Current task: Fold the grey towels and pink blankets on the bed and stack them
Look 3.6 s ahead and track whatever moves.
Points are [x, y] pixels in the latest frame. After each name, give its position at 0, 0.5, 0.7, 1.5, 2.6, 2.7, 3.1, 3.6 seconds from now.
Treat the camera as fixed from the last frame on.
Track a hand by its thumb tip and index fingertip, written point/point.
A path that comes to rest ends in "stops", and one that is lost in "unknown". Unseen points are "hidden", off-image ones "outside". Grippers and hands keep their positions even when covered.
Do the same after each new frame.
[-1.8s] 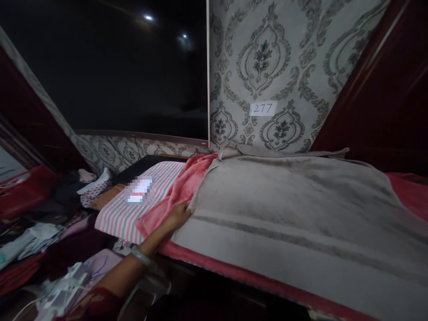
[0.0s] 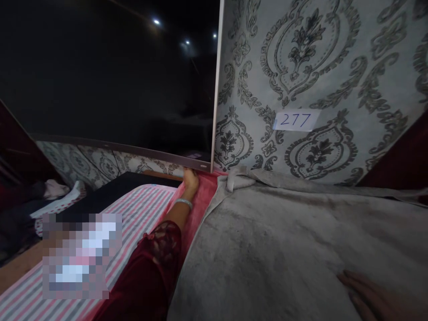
pink fleece blanket: [199, 207] [189, 217] [180, 228] [159, 268] [151, 279] [156, 275] [152, 274] [150, 274]
left hand: [192, 171]/[192, 166] [189, 185]/[184, 186] [186, 197]/[180, 199] [114, 312]/[122, 278] outside outside outside outside

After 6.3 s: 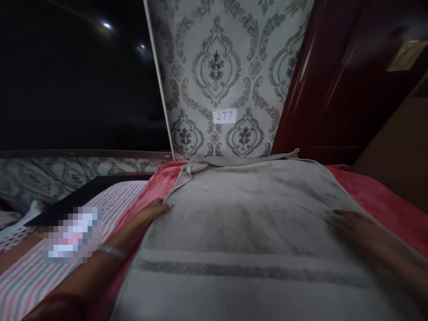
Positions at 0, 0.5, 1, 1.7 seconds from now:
right hand: [317, 216]/[316, 213] [261, 198]/[259, 196] stops

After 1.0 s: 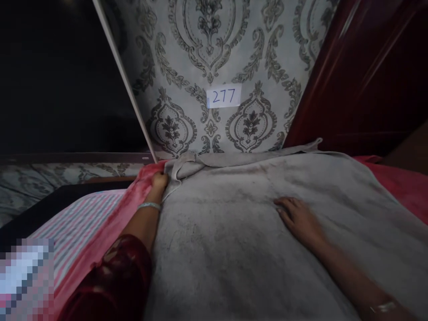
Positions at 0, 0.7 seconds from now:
grey towel: [257, 234] [255, 245]
left hand: [167, 170]/[167, 171] [162, 184]/[159, 186]

